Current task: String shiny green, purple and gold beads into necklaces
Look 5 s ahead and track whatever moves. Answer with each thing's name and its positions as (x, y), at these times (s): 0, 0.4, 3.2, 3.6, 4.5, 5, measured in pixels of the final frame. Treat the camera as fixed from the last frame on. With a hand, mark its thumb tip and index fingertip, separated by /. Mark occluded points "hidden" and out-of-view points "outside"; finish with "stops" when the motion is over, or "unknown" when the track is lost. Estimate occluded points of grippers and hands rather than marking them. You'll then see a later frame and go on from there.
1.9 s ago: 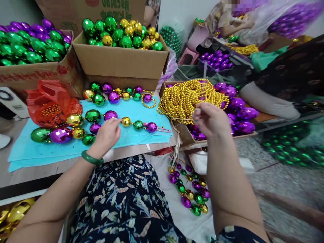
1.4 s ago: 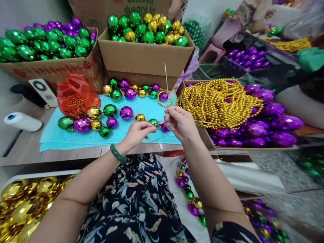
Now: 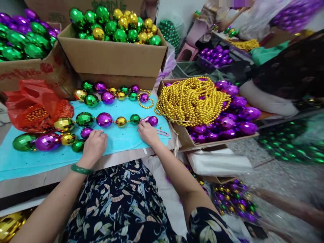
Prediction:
right hand: (139, 129)/(139, 128) (169, 136)/(165, 135) (213, 128)/(210, 127) (213, 129)/(212, 128) (212, 124)/(214, 125) (218, 124)/(217, 125)

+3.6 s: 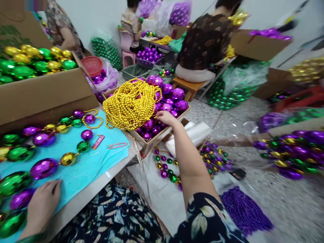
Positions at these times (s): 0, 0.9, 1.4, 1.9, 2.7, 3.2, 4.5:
left hand: (60, 185)/(62, 183) (60, 182)/(63, 181) (60, 186)/(62, 185) (105, 143)/(102, 140) (147, 132)/(146, 136) (146, 133)/(145, 137) (150, 134)/(148, 138)
right hand: (157, 119)/(156, 119) (155, 117)/(156, 117) (158, 114)/(158, 115) (160, 113)/(160, 113) (158, 117)/(157, 117) stops

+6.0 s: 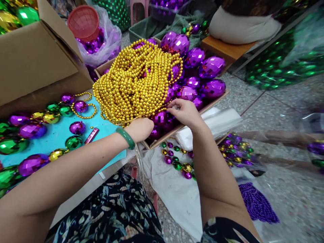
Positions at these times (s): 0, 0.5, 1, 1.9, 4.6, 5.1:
strand of small gold beads: (160, 111) (160, 110) (159, 111) (161, 110) outside hidden
right hand: (168, 110)/(167, 109) (168, 110)/(167, 109) (167, 110)/(167, 109) (168, 108)/(167, 107) (37, 216)/(47, 211) outside

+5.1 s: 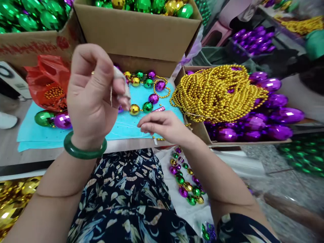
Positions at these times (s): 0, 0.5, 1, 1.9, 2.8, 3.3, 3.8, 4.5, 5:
strand of small gold beads: (161, 139) (171, 131) (171, 131) (179, 130) (170, 131) (172, 131) (176, 126) (176, 123) (180, 123)
left hand: (108, 61)/(107, 66) (154, 124)/(153, 125) (149, 121)/(146, 123) (158, 132)/(158, 134) (150, 130)/(150, 132) (150, 131)/(151, 132) (151, 131)/(154, 133) (135, 124)/(136, 124) (140, 126)/(141, 128)
right hand: (142, 125)/(136, 123) (176, 105)/(174, 100) (178, 113)/(177, 115) (161, 135)/(155, 133) (183, 125)/(181, 129) (186, 145)/(186, 146) (151, 136)/(149, 134) (163, 128)/(163, 129) (161, 127)/(162, 128)

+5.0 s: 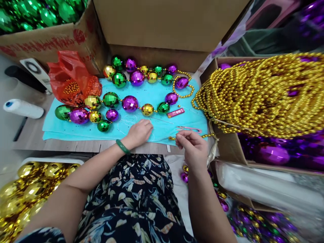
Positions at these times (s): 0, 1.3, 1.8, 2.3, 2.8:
strand of small gold beads: (205, 136) (206, 124) (211, 121) (205, 123) (208, 123)
left hand: (152, 129)/(153, 131) (169, 119)/(169, 120) (176, 125)/(174, 128) (174, 117)/(173, 119) (179, 127)/(178, 129)
right hand: (177, 135)/(179, 137) (168, 121)/(167, 119) (180, 119)/(179, 122) (180, 127)/(174, 126) (179, 123)/(178, 125)

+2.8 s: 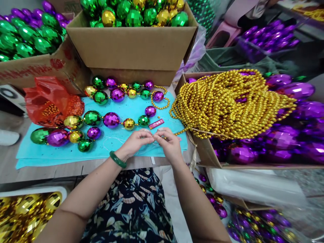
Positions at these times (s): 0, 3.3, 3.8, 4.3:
strand of small gold beads: (178, 133) hidden (102, 170) (111, 164)

